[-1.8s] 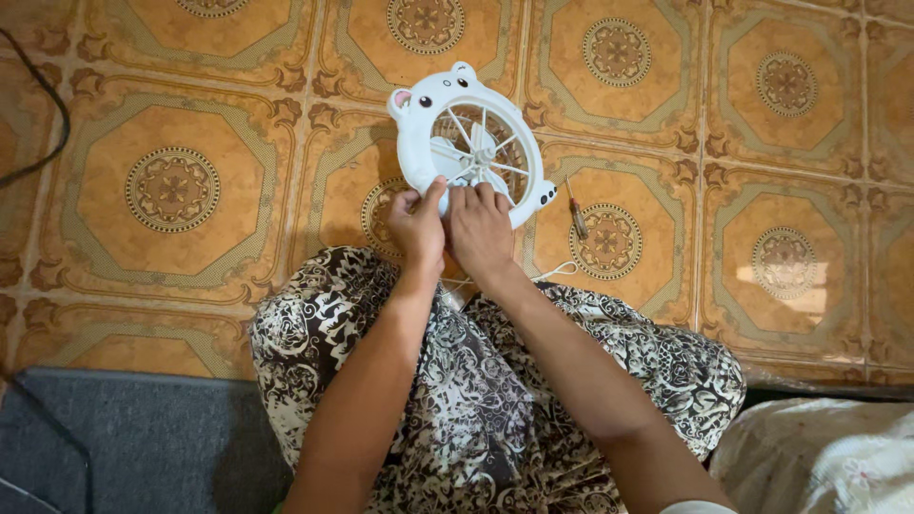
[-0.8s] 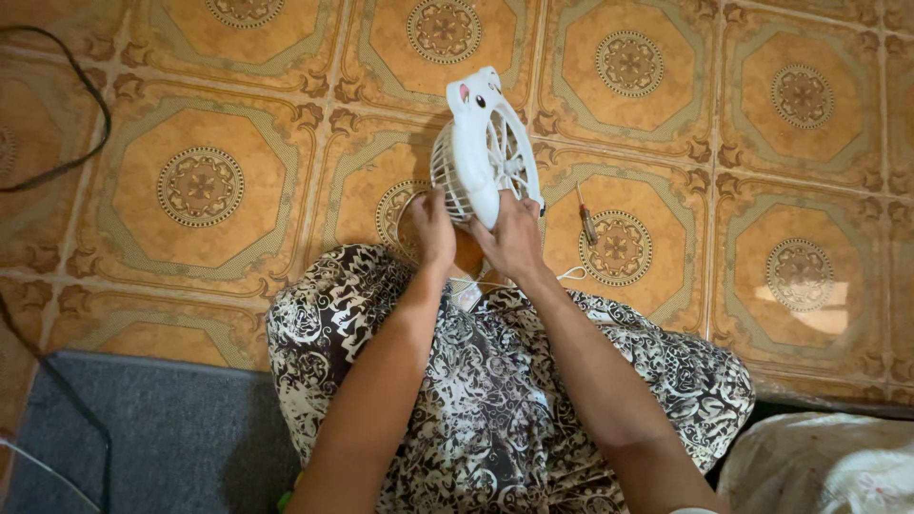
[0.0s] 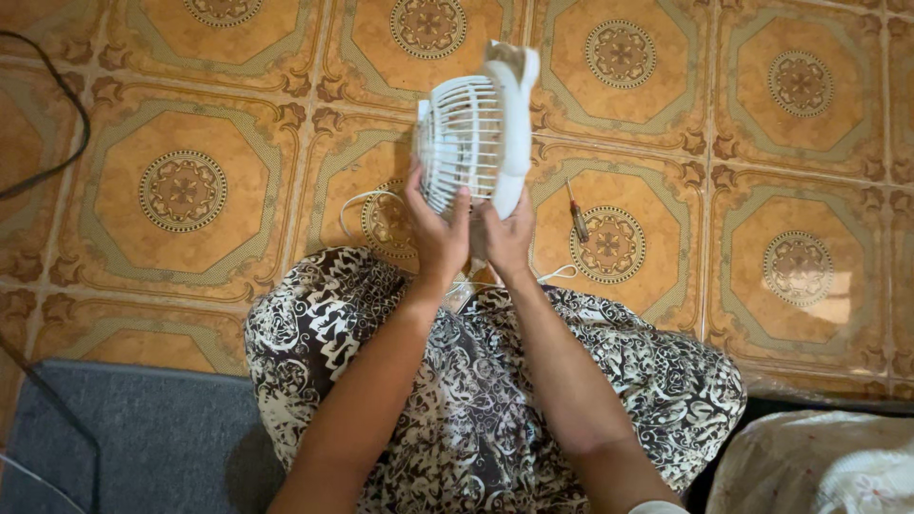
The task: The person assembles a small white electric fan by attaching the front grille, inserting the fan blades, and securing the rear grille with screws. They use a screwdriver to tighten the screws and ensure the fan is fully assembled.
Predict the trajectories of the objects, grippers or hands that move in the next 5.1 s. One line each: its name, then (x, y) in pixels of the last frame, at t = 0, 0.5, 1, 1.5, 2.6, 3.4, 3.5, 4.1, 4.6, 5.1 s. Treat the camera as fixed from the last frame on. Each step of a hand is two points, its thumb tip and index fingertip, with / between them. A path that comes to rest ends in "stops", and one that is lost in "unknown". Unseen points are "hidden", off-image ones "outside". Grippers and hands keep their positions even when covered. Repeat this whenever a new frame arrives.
white bear-shaped electric fan: (476, 140) (480, 149) (472, 144) (468, 137) (479, 150) (479, 163) (480, 169) (474, 173) (461, 163) (469, 159)
small red-collared screwdriver: (577, 217) (577, 217) (577, 217) (577, 217) (575, 170) (573, 175) (570, 183) (547, 221) (540, 226) (522, 225)
left hand: (465, 187)/(420, 162) (493, 203)/(462, 160) (482, 202)/(475, 166) (477, 199)/(474, 159) (538, 206)/(535, 221) (513, 216)/(510, 209) (510, 223)/(508, 216) (481, 231)/(481, 223) (457, 223)/(450, 210) (439, 197)/(437, 186)
right hand: (481, 199)/(494, 179) (507, 189)/(503, 178) (502, 192)/(494, 189) (501, 198)/(496, 188) (577, 178)/(577, 160) (563, 178)/(561, 172) (559, 187)/(559, 175) (536, 223)/(533, 211) (543, 242)/(534, 224) (528, 237)/(518, 219)

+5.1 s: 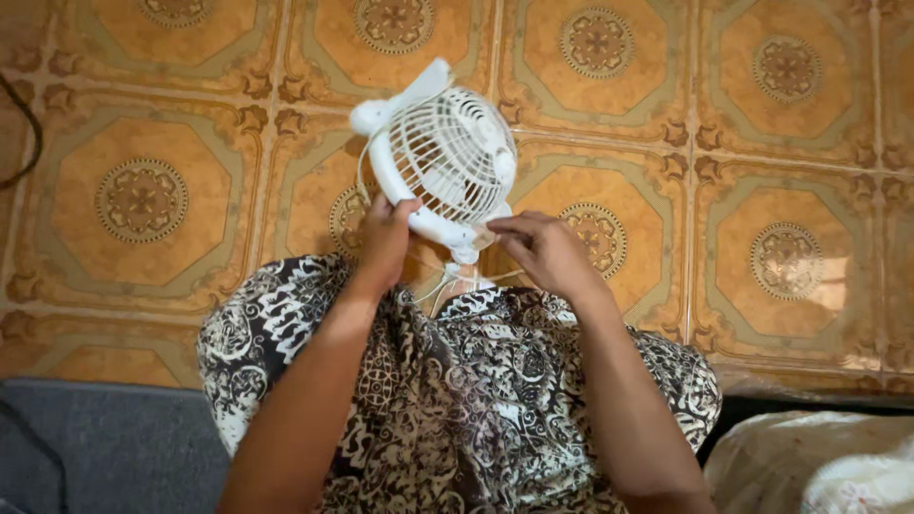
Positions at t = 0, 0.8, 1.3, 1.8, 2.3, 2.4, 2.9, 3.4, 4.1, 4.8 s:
white bear-shaped electric fan: (441, 164) (470, 170) (476, 169) (473, 164) (482, 168) stops
small red-collared screwdriver: (493, 230) (471, 210) (479, 201) (484, 192) (484, 191) (482, 191) (488, 195) stops
left hand: (415, 202)/(414, 191) (435, 177)/(432, 149) (433, 170)/(430, 147) (461, 213)/(423, 142) (455, 210)/(433, 135) (452, 212)/(430, 138) (456, 210)/(434, 135) (463, 212)/(434, 138) stops
right hand: (502, 241)/(492, 224) (482, 217)/(476, 204) (491, 208)/(481, 195) (501, 208)/(496, 190) (492, 195)/(495, 186) (494, 198)/(498, 182) (497, 197)/(504, 196) (499, 199)/(505, 192) (496, 216)/(511, 193) (497, 209)/(503, 194)

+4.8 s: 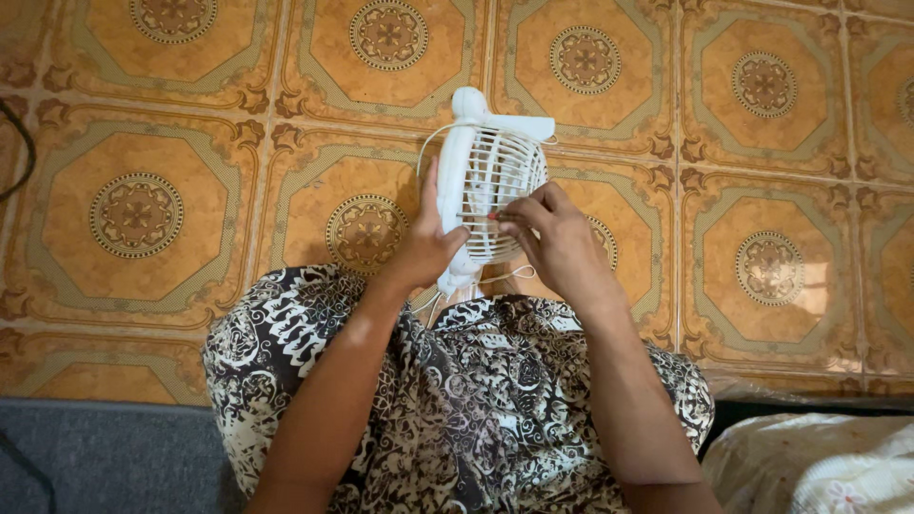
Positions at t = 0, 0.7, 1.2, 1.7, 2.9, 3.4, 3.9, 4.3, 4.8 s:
white bear-shaped electric fan: (488, 190) (492, 192) (495, 192) (495, 193) (486, 191) (489, 190) (487, 185) (472, 177) (476, 178)
small red-collared screwdriver: (496, 216) (497, 220) (499, 224) (499, 223) (487, 222) (490, 224) (495, 218) (484, 190) (472, 195)
left hand: (466, 231)/(434, 156) (469, 230)/(437, 156) (471, 230)/(439, 156) (468, 235)/(436, 160) (459, 232)/(426, 166) (464, 232)/(430, 163) (462, 232)/(431, 162) (444, 213)/(416, 154) (454, 227)/(423, 179)
right hand: (501, 228)/(505, 213) (502, 224)/(508, 217) (503, 224)/(512, 218) (510, 223)/(510, 218) (491, 231)/(491, 217) (489, 232)/(493, 217) (494, 229)/(501, 216) (482, 196)/(490, 184) (471, 205)/(473, 177)

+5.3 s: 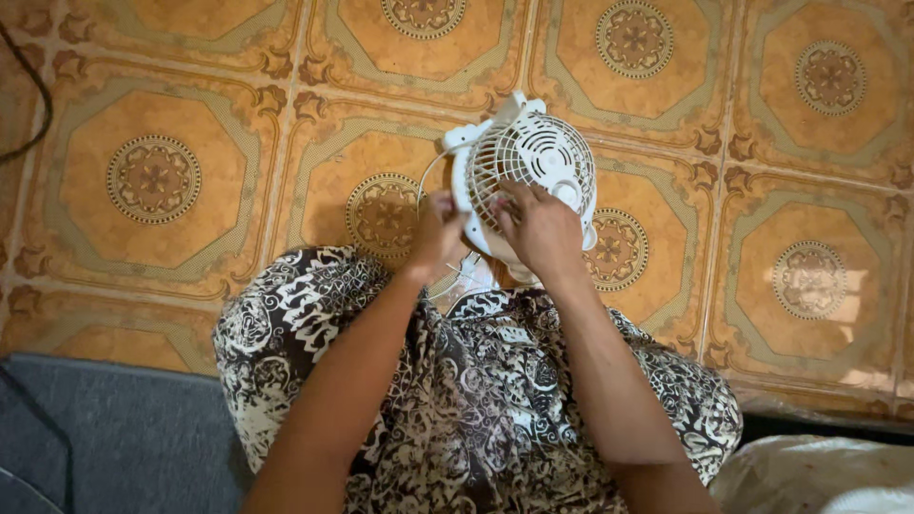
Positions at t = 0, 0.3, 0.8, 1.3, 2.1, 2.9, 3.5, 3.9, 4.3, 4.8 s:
white bear-shaped electric fan: (523, 183) (527, 183) (524, 182) (521, 173) (516, 168) (512, 169) (505, 174) (523, 176) stops
small red-collared screwdriver: (498, 203) (509, 194) (529, 192) (505, 201) (479, 218) (531, 187) (530, 189) (632, 194) (643, 224) (659, 223)
left hand: (469, 214)/(457, 197) (441, 143)/(431, 133) (459, 166)/(465, 188) (451, 173)/(454, 187) (453, 178)/(448, 176) (441, 166)/(446, 172) (429, 172)/(425, 177) (584, 215)/(578, 177) (632, 229)/(647, 196) (639, 221)/(651, 188)
right hand: (498, 208)/(505, 183) (502, 204)/(516, 198) (520, 205)/(533, 199) (514, 222)/(510, 188) (484, 225)/(490, 214) (534, 199)/(528, 181) (521, 194)/(528, 184) (623, 199)/(629, 197) (625, 227)/(633, 232) (641, 210)/(661, 207)

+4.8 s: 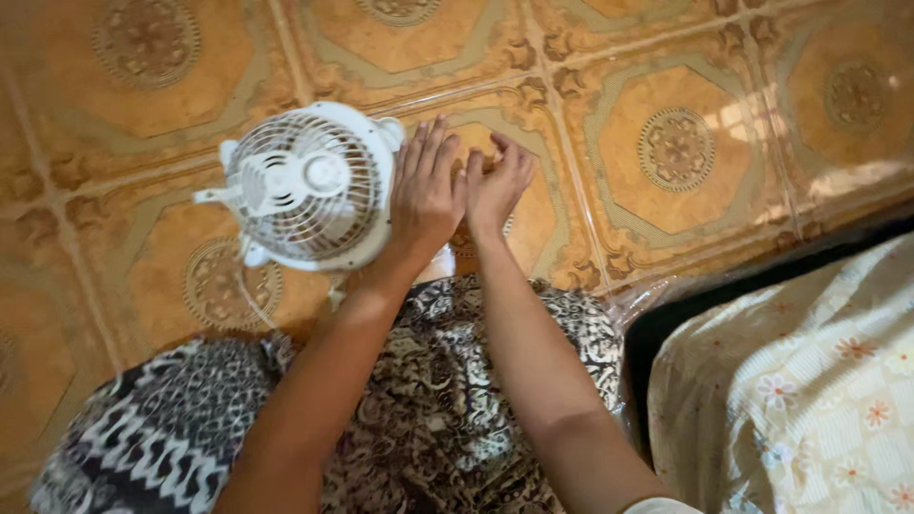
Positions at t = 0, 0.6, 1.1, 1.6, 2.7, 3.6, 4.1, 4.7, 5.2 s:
white bear-shaped electric fan: (311, 186) (311, 186) (311, 186) (311, 186) (311, 186) (287, 145) (273, 149) (284, 147) (235, 160)
small red-collared screwdriver: (488, 161) (392, 221) stops
left hand: (461, 171)/(452, 134) (140, 247)/(133, 229) (116, 281)/(113, 261) (113, 261)/(96, 237) (282, 224)/(304, 218) (295, 198)/(284, 194) (320, 226)/(287, 222) (302, 203)/(301, 197) (262, 209)/(249, 192)
right hand: (477, 151)/(494, 139) (238, 252)/(218, 236) (152, 248)/(140, 236) (150, 244)/(158, 236) (254, 240)/(242, 225) (320, 239)/(305, 224) (316, 233)/(306, 219) (314, 225)/(302, 211) (280, 216)/(284, 212)

